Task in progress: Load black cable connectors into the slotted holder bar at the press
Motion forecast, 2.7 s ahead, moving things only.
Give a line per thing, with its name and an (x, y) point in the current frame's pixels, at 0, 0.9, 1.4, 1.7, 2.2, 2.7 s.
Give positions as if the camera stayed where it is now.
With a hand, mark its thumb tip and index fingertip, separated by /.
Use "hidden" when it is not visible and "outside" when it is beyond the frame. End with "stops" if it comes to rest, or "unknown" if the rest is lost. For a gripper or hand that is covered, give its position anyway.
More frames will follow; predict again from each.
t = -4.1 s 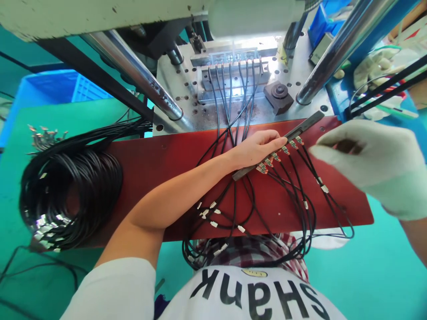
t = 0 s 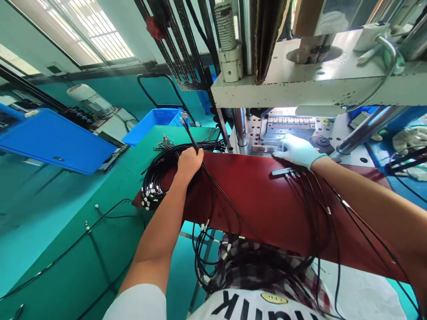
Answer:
slotted holder bar with black cables: (288, 172) (288, 172) (288, 172) (308, 166) (319, 158) (323, 139)
dark metal holder bar: (272, 145) (284, 154) (279, 154) (301, 158) (301, 158) hidden
bunch of black cables with connectors: (200, 160) (214, 163) stops
left hand: (204, 149)/(200, 152) (260, 153)/(263, 149) (261, 156)/(263, 150) (290, 165)/(291, 158) (304, 163)/(305, 161) (302, 145)/(303, 144)

